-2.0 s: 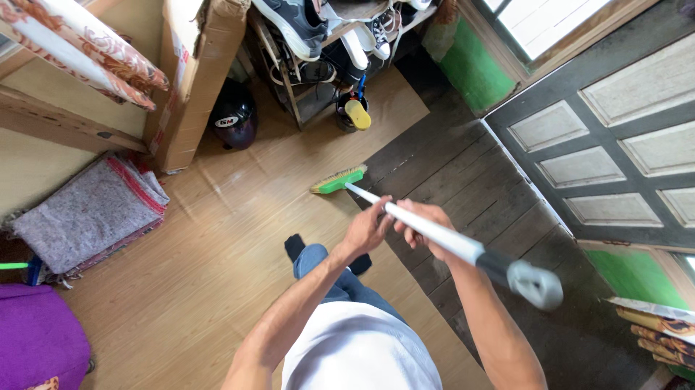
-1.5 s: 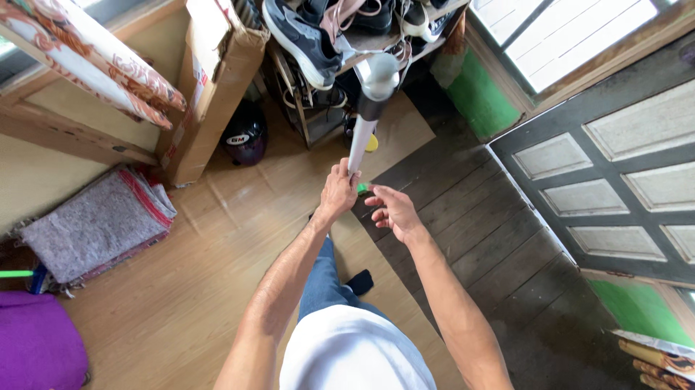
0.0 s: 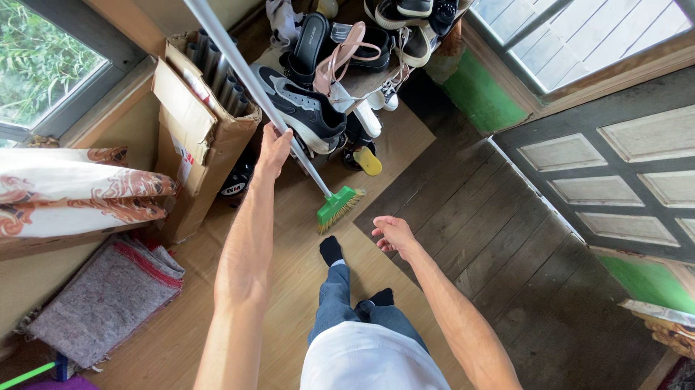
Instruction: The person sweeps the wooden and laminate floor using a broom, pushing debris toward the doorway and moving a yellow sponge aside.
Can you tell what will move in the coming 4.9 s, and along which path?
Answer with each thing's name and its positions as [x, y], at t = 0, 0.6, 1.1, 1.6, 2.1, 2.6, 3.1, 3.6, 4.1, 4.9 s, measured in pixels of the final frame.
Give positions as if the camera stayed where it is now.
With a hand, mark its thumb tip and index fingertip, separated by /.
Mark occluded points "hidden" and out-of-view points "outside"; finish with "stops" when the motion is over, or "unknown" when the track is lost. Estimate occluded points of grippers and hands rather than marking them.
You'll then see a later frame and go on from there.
green broom with white handle: [280, 128] [284, 126] [252, 162] stops
black bucket with yellow sponge: [364, 158] [364, 158] [364, 158] [364, 158] [364, 158] [362, 183] [387, 185] [415, 189] [449, 199] [471, 94]
left hand: [290, 131]/[278, 123] [300, 142]/[282, 138] [330, 197]/[319, 198] [359, 205]/[353, 209] [354, 192]/[348, 195] [348, 193]/[342, 196] [371, 200]/[365, 202] [392, 203]/[383, 204] [419, 208]/[409, 206] [450, 96]/[425, 113]
right hand: [377, 222]/[374, 222] [378, 212]/[374, 213] [397, 212]/[394, 215] [402, 203]/[399, 207] [384, 192]/[385, 194] [377, 188]/[378, 189] [403, 183]/[402, 179] [430, 187]/[437, 188] [461, 202]/[469, 206] [487, 97]/[494, 99]

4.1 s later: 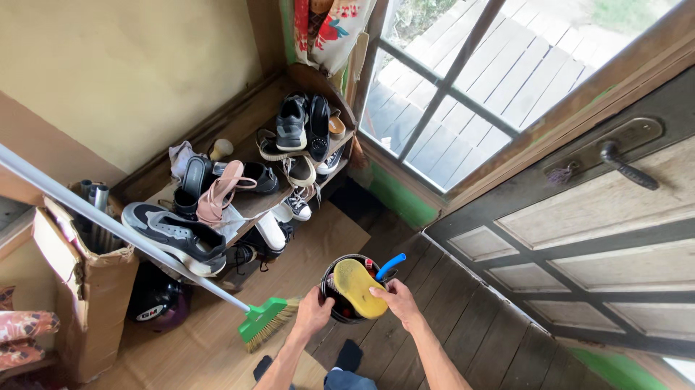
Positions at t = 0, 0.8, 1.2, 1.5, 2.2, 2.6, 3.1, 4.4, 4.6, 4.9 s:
black bucket with yellow sponge: [355, 288] [317, 173] [233, 50] outside outside [209, 25] [226, 54] [234, 51] stops
left hand: [331, 298]/[322, 296] [301, 188]/[288, 205] [227, 83]/[217, 110] [179, 25]/[173, 52] [189, 20]/[181, 44] [198, 46]/[195, 65] [211, 74]/[210, 88] [228, 81]/[220, 86] [240, 112]/[235, 116] [253, 169]/[247, 172]
right hand: [372, 289]/[384, 291] [345, 183]/[358, 183] [276, 78]/[290, 83] [229, 21]/[248, 29] [229, 16]/[248, 16] [238, 42]/[255, 42] [249, 62]/[266, 65] [289, 67]/[301, 71] [312, 91]/[321, 94] [329, 145]/[337, 145]

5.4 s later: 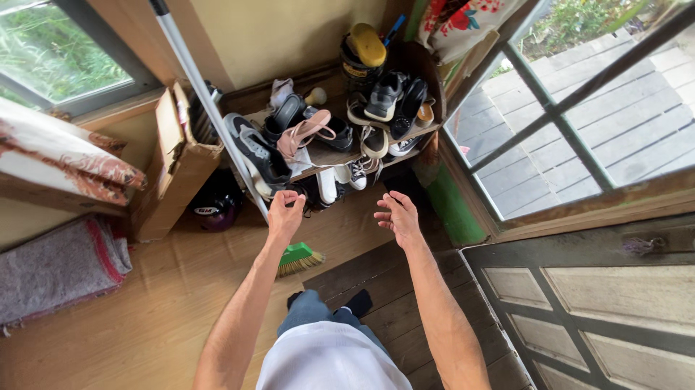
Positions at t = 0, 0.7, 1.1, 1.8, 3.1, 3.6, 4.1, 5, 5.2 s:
green broom with white handle: [233, 152] [233, 152] [240, 135] [244, 156] [296, 272] [330, 258] [319, 294] [388, 253] [398, 245]
left hand: [302, 197]/[294, 196] [242, 169]/[232, 167] [246, 130]/[229, 121] [254, 155]/[251, 147] [286, 279]/[289, 261] [298, 276]/[296, 267] [332, 323]/[326, 302] [391, 272]/[386, 259] [397, 252]/[389, 240]
right hand: [386, 197]/[390, 193] [318, 211]/[326, 206] [316, 216]/[328, 211] [305, 226]/[310, 225] [314, 280]/[313, 284] [333, 256]/[324, 262] [321, 347]/[321, 336] [385, 284]/[381, 275] [399, 260]/[396, 253]

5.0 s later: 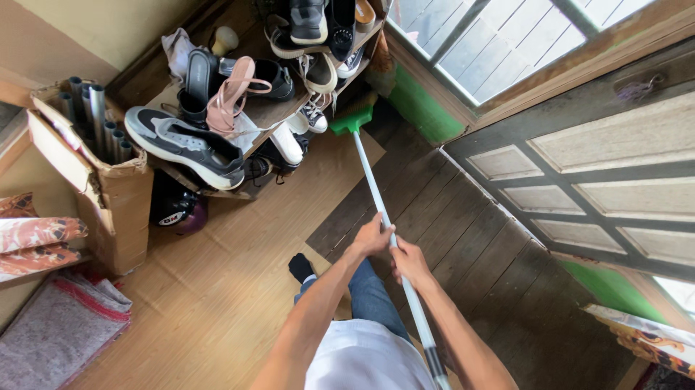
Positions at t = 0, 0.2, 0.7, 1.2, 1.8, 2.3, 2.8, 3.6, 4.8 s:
green broom with white handle: [382, 213] [389, 200] [405, 220] [409, 190] [413, 185] [456, 220] [471, 247] [447, 209] [436, 261]
left hand: [393, 228]/[383, 216] [391, 205]/[379, 195] [421, 239]/[403, 229] [421, 203]/[409, 199] [423, 191]/[406, 189] [463, 230]/[443, 225] [485, 260]/[461, 246] [454, 206]/[438, 205] [454, 273]/[427, 258]
right hand: [392, 248]/[385, 239] [397, 215]/[390, 209] [427, 262]/[420, 251] [431, 220]/[421, 210] [435, 209]/[426, 200] [485, 249]/[472, 241] [504, 293]/[492, 274] [469, 228]/[458, 223] [469, 296]/[458, 296]

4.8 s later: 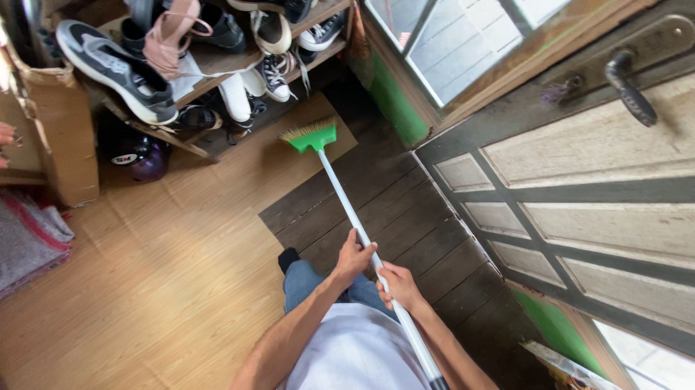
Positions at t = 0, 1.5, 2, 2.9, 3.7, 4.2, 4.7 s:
green broom with white handle: [359, 231] [305, 273] [280, 240] [297, 270] [261, 245] [292, 291] [289, 324]
left hand: [374, 246]/[355, 229] [322, 323]/[320, 281] [284, 245]/[284, 233] [324, 278]/[314, 275] [279, 241]/[269, 241] [320, 310]/[295, 292] [315, 327]/[304, 322]
right hand: [380, 268]/[372, 267] [339, 336]/[337, 317] [295, 277]/[291, 263] [321, 320]/[316, 305] [277, 276]/[271, 264] [317, 356]/[316, 338] [305, 384]/[305, 360]

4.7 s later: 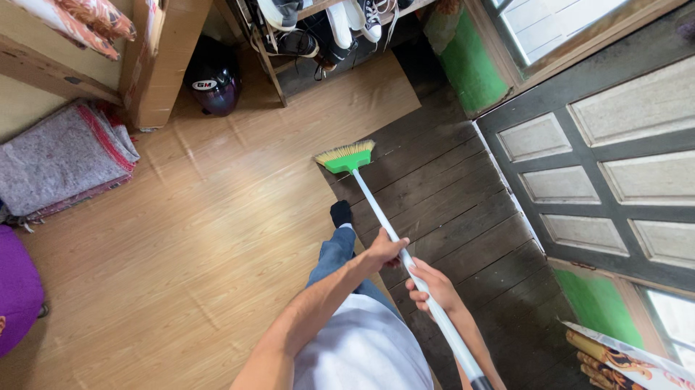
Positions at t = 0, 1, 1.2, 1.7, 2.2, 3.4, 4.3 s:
green broom with white handle: [388, 227] [315, 234] [291, 223] [246, 178] [240, 168] [261, 234] [245, 201]
left hand: [407, 238]/[392, 235] [333, 238]/[324, 237] [312, 231]/[303, 230] [265, 181]/[260, 183] [252, 170]/[248, 172] [279, 267]/[273, 250] [254, 216]/[251, 204]
right hand: [414, 268]/[406, 256] [330, 286]/[334, 258] [304, 278]/[307, 250] [252, 215]/[255, 195] [237, 197]/[242, 195] [275, 293]/[274, 281] [256, 236]/[254, 227]

